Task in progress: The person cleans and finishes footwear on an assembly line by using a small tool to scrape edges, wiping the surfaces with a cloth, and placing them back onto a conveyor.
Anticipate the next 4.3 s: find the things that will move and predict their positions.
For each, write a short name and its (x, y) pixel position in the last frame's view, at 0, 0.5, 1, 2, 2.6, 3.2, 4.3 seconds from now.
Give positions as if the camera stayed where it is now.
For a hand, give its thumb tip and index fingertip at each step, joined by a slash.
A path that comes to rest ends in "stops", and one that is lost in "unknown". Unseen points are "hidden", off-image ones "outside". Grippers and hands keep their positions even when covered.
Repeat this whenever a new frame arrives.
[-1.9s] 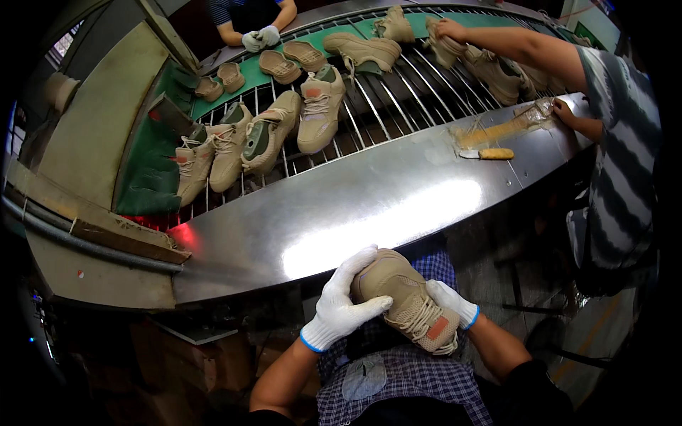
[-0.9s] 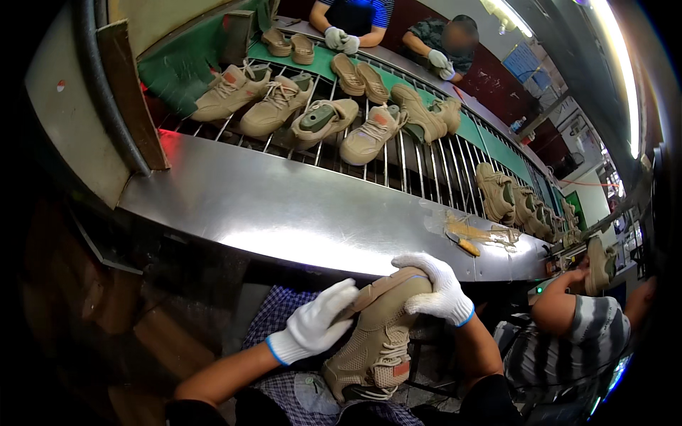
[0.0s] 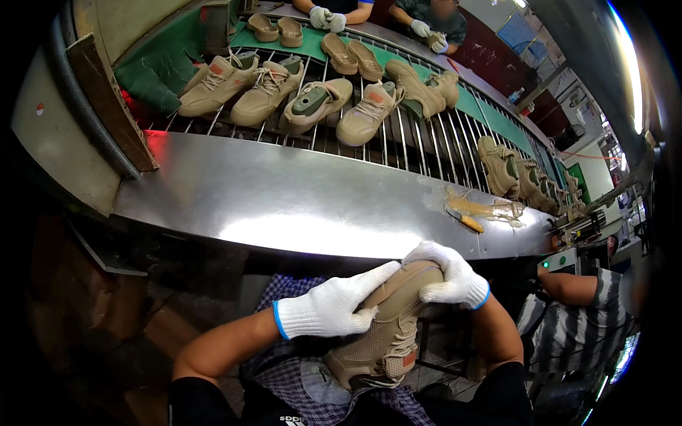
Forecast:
tan lace-up sneaker: (384, 325) (379, 309) (344, 311) (342, 311) (349, 311) (355, 312) (359, 313)
left hand: (368, 311)/(389, 262) (360, 337)/(345, 253) (334, 278)/(341, 233) (335, 270)/(342, 228) (341, 216)/(347, 221) (332, 229)/(345, 205) (346, 331)/(339, 275)
right hand: (415, 302)/(405, 262) (412, 250)/(384, 232) (375, 320)/(384, 272) (367, 305)/(375, 261) (352, 286)/(372, 235) (349, 306)/(384, 226) (406, 295)/(397, 286)

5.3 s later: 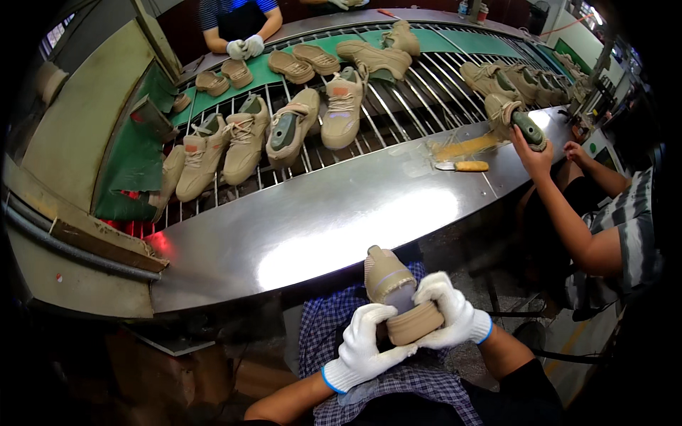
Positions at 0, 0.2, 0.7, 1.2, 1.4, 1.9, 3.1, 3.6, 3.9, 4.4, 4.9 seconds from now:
tan lace-up sneaker: (400, 297) (391, 294) (383, 296) (385, 295) (390, 292) (337, 244) (222, 237) (248, 237) (245, 223) (276, 238) (280, 239)
small yellow-handled knife: (462, 166) (462, 166) (462, 166) (462, 166) (462, 166) (462, 166) (462, 163) (278, 238) (252, 251) (269, 263) (398, 186)
left hand: (412, 341)/(393, 312) (405, 335)/(380, 310) (394, 333)/(367, 309) (396, 331)/(359, 283) (369, 333)/(347, 274) (352, 303)/(283, 237) (209, 259)/(190, 253) (265, 277)/(207, 245) (264, 264)/(216, 234) (273, 286)/(235, 243) (268, 282)/(240, 228)
right hand: (413, 344)/(420, 300) (407, 342)/(407, 296) (398, 338)/(394, 289) (398, 334)/(388, 271) (396, 333)/(392, 281) (396, 205)/(345, 179) (459, 173)/(459, 160) (284, 249)/(292, 229) (254, 264)/(264, 249) (276, 271)/(284, 255) (388, 197)/(402, 190)

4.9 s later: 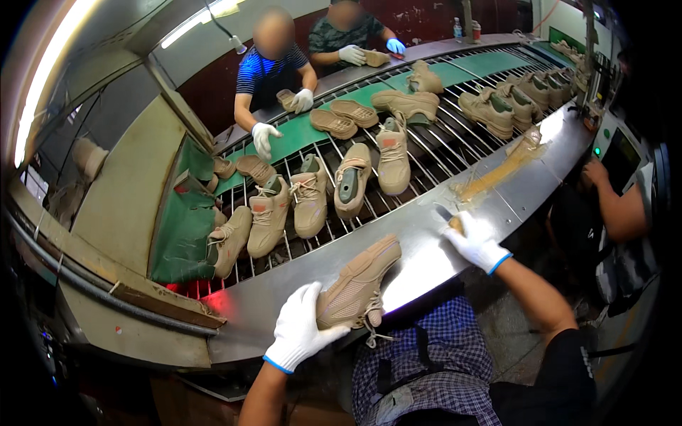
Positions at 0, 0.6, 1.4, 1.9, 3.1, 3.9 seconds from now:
tan lace-up sneaker: (357, 285) (357, 284) (354, 280) (353, 278) (335, 287) (321, 298)
small yellow-handled knife: (452, 220) (403, 261) (381, 252) (433, 228) (368, 274) (378, 276)
left hand: (348, 327)/(318, 281) (380, 285)/(347, 245) unknown
right hand: (446, 232)/(456, 223) (403, 271)/(406, 258) (385, 252)/(402, 240) (431, 235)/(438, 227) (367, 280)/(375, 272) (380, 285)/(392, 278)

